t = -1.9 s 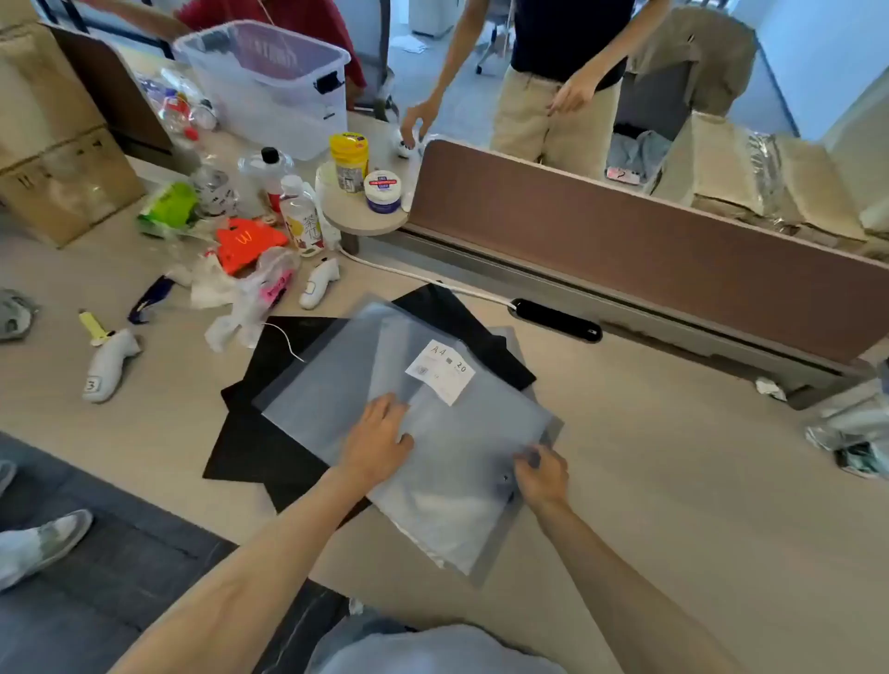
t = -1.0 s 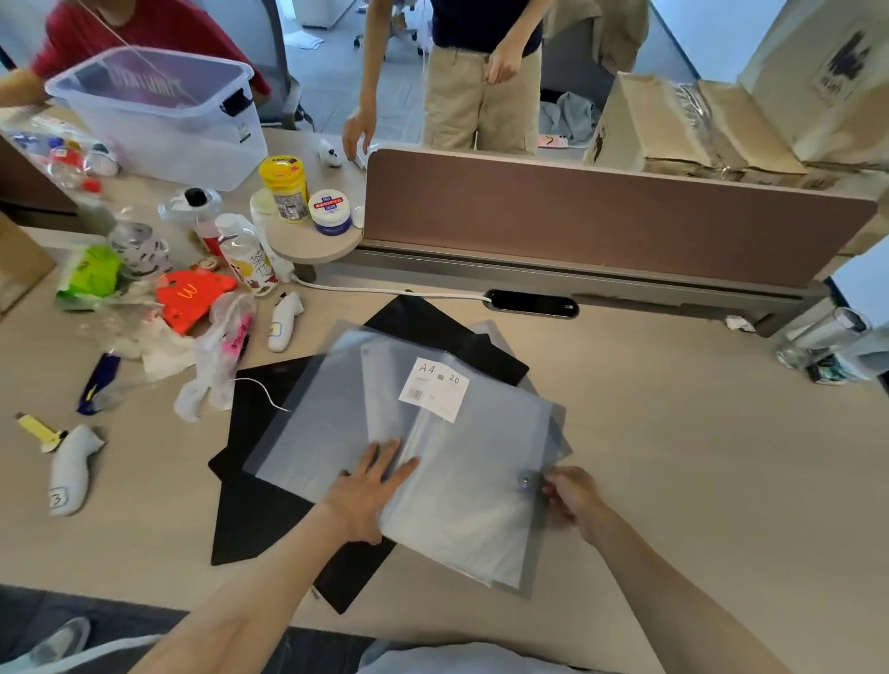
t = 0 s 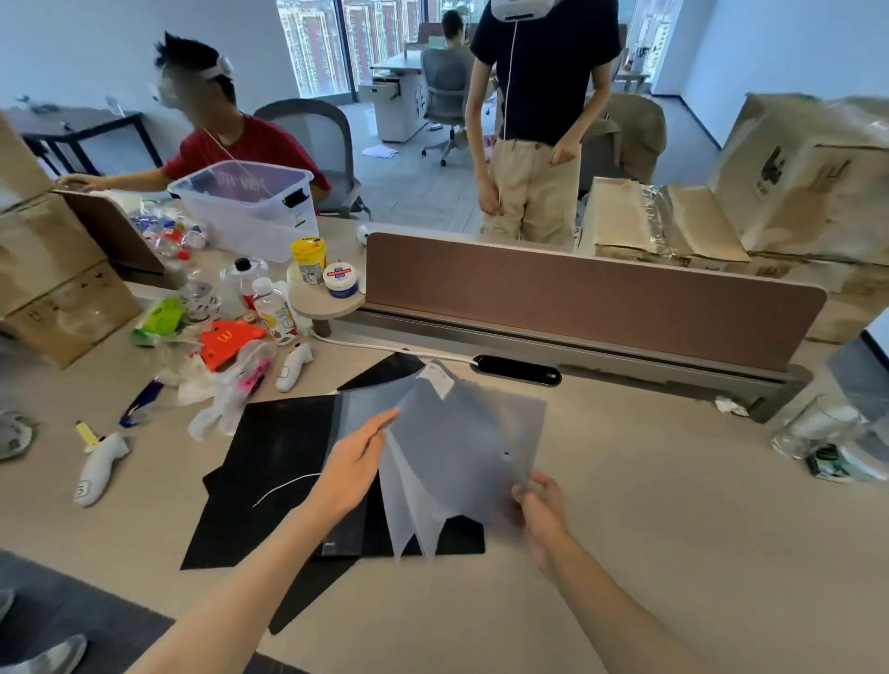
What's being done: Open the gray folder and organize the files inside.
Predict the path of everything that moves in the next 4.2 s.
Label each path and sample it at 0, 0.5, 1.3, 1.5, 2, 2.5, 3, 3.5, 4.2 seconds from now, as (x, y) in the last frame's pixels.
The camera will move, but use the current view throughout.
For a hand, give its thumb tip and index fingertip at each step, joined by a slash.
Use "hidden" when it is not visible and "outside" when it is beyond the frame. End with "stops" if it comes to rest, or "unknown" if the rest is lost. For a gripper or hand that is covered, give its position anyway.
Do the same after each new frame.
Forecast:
gray translucent folder with string tie: (438, 447) (529, 340) (455, 457) (454, 456) (435, 448) (424, 449) (419, 446) (421, 449) (461, 468)
left hand: (383, 432)/(400, 410) (442, 408)/(454, 361) (429, 519)/(438, 499) (430, 496)/(439, 486) (364, 479)/(359, 514) (342, 475)/(345, 452) (340, 478)/(344, 457) (339, 475)/(347, 472) (399, 483)/(398, 455)
right hand: (516, 495)/(520, 478) (597, 366)/(600, 341) (507, 452)/(497, 463) (508, 467)/(501, 459) (435, 505)/(470, 469) (463, 506)/(501, 482) (425, 497)/(453, 455) (475, 508)/(493, 493) (526, 514)/(526, 509)

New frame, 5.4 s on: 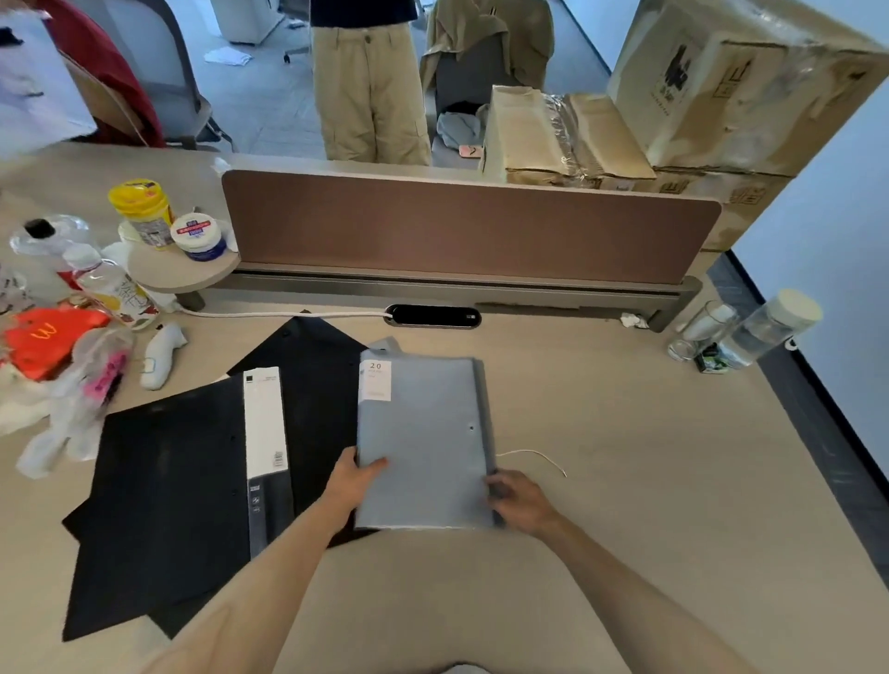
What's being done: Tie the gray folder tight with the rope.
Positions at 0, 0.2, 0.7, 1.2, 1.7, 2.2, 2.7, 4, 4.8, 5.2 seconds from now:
gray translucent folder with string tie: (424, 442) (429, 449) (435, 487) (441, 484) (450, 488) (444, 488) (446, 488) stops
left hand: (388, 461)/(366, 452) (388, 473)/(378, 457) (390, 517)/(382, 469) (469, 541)/(474, 494) (486, 544)/(498, 500) (489, 533)/(499, 499) (488, 540)/(494, 497) (457, 526)/(478, 489) (457, 538)/(473, 503) (461, 527)/(479, 493)
right hand: (497, 509)/(479, 499) (525, 490)/(516, 465) (558, 515)/(541, 496) (576, 503)/(566, 498) (525, 483)/(528, 498) (483, 475)/(494, 483) (478, 469)/(485, 477) (511, 489)/(507, 493) (509, 472)/(521, 476) (536, 501)/(515, 489)

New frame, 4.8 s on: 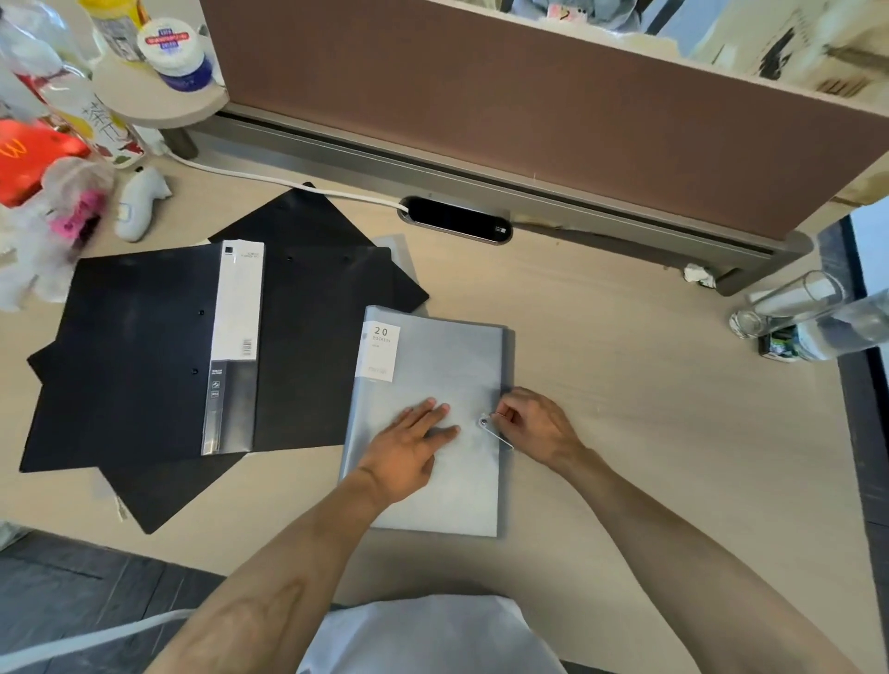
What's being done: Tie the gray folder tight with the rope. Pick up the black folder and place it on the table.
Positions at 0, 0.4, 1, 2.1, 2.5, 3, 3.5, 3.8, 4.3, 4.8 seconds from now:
gray translucent folder with string tie: (431, 410) (432, 413) (433, 409) (435, 423) (493, 427) (547, 429) (559, 414) stops
black folder with white spine label: (229, 350) (229, 350) (229, 350) (229, 350) (229, 350) (229, 350) (232, 357) (236, 353) (232, 355) (249, 338)
left hand: (421, 470)/(448, 439) (427, 461)/(455, 431) (436, 451)/(460, 421) (391, 422)/(387, 384) (460, 419)/(457, 396) (506, 426)/(501, 388) (377, 439)/(378, 404) (275, 412)/(282, 381) (229, 396)/(229, 357) (167, 341)/(132, 297)
right hand: (494, 417)/(506, 425) (517, 454)/(496, 437) (491, 440)/(492, 443) (511, 445)/(504, 422) (568, 450)/(563, 426) (591, 445)/(597, 426) (465, 411)/(459, 409) (374, 388)/(386, 372) (352, 350)/(356, 352) (356, 351)/(350, 323)

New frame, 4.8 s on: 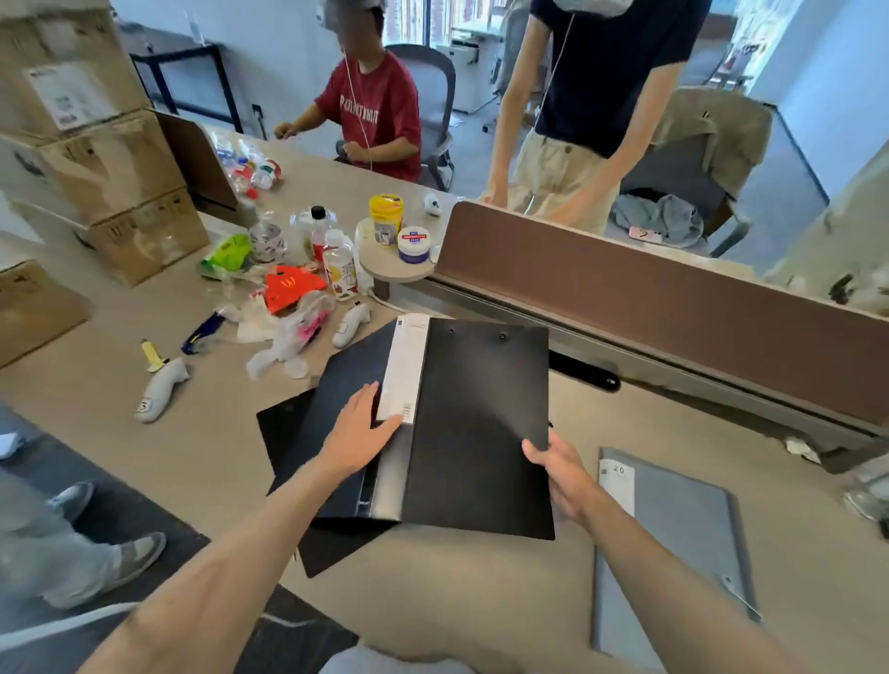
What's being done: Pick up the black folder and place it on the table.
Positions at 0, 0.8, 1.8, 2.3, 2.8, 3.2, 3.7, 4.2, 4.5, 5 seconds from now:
gray translucent folder with string tie: (676, 549) (676, 549) (665, 570) (619, 539) (502, 507) (521, 514) (666, 586) (781, 629) (775, 623) (786, 607)
black folder with white spine label: (438, 424) (540, 472) (551, 491) (551, 491) (551, 491) (612, 502) (783, 597) outside (869, 623) (869, 623)
black folder with white spine label: (294, 438) (294, 438) (294, 438) (294, 438) (294, 438) (294, 438) (294, 438) (294, 438) (294, 438) (447, 429)
left hand: (399, 413)/(377, 380) (498, 424)/(483, 408) (629, 554)/(624, 518) (588, 500)/(577, 486) (463, 472)/(447, 450) (495, 474)/(474, 449) (633, 534)/(616, 515) (729, 568)/(726, 558) (693, 554)/(694, 531) (495, 509)/(499, 486)
right hand: (521, 447)/(515, 426) (595, 485)/(598, 464) (712, 605)/(727, 582) (683, 556)/(689, 558) (555, 518)/(561, 522) (576, 533)/(579, 534) (727, 612)/(729, 611) (851, 655)/(857, 663) (811, 620)/(797, 590) (572, 517)/(563, 500)

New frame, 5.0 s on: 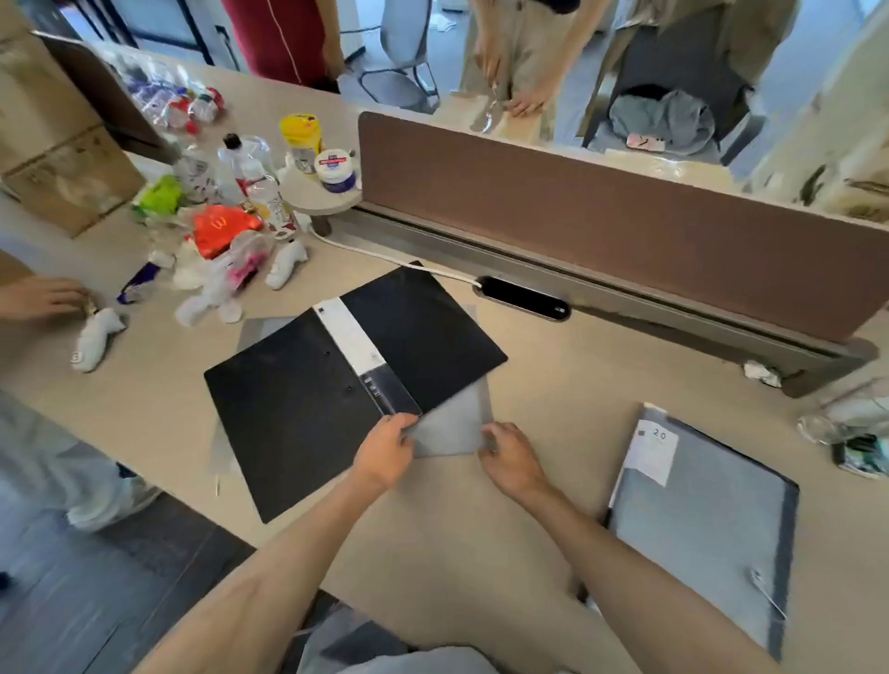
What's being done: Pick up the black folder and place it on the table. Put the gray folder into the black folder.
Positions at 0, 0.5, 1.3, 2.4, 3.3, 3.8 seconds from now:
gray translucent folder with string tie: (702, 528) (702, 528) (702, 528) (702, 528) (684, 548) (691, 554)
black folder with white spine label: (358, 368) (366, 377) (363, 348) (486, 435) (511, 450) (511, 450)
left hand: (403, 445)/(413, 422) (340, 429)/(350, 397) (305, 365)/(299, 355) (440, 406)/(432, 381) (607, 506)/(613, 490) (677, 522)/(659, 503)
right hand: (485, 450)/(481, 433) (417, 391)/(426, 394) (421, 361)/(433, 343) (528, 464)/(544, 452) (756, 570)/(764, 576) (763, 591)/(764, 611)

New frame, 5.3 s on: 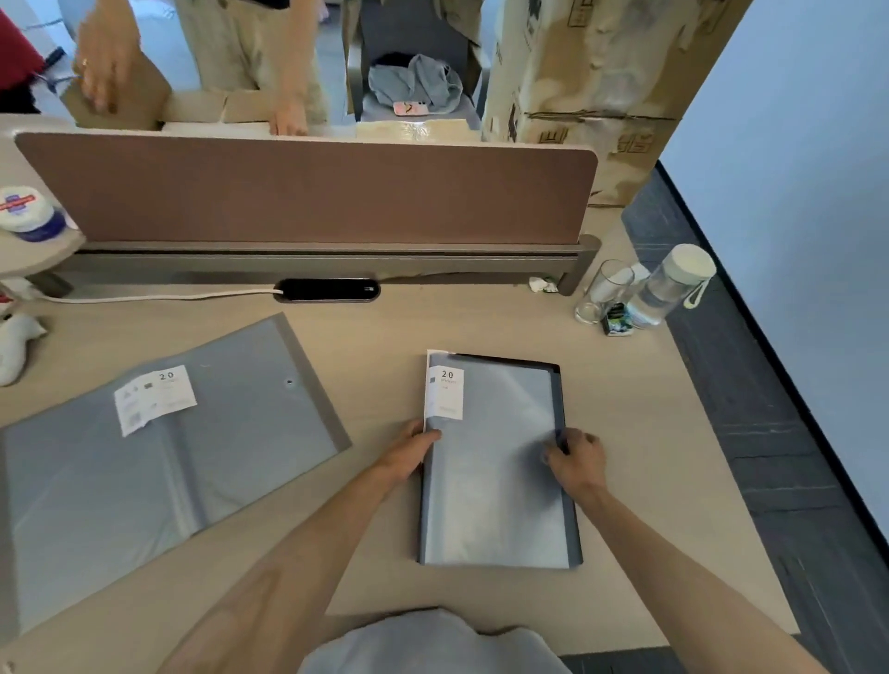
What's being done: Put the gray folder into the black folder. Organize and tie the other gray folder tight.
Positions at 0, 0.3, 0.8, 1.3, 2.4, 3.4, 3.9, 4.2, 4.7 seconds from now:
gray translucent folder with string tie: (497, 461) (491, 443) stops
gray translucent folder with string tie: (167, 466) (167, 466) (215, 454) (219, 460) (211, 427) (212, 332) (215, 436) (206, 473) (226, 457)
left hand: (437, 436)/(441, 432) (388, 443)/(392, 447) (188, 488)/(197, 464) (160, 517)/(145, 462) (122, 492)/(144, 445) (72, 434)/(77, 416) (60, 535)/(51, 526) (28, 571)/(20, 539) (109, 552)/(131, 507)
right hand: (548, 453)/(552, 449) (463, 426)/(465, 406) (316, 431)/(332, 424) (290, 427)/(304, 431) (307, 443)/(304, 450) (285, 403)/(287, 403) (222, 435)/(232, 424) (215, 469)/(210, 470) (221, 462)/(222, 474)

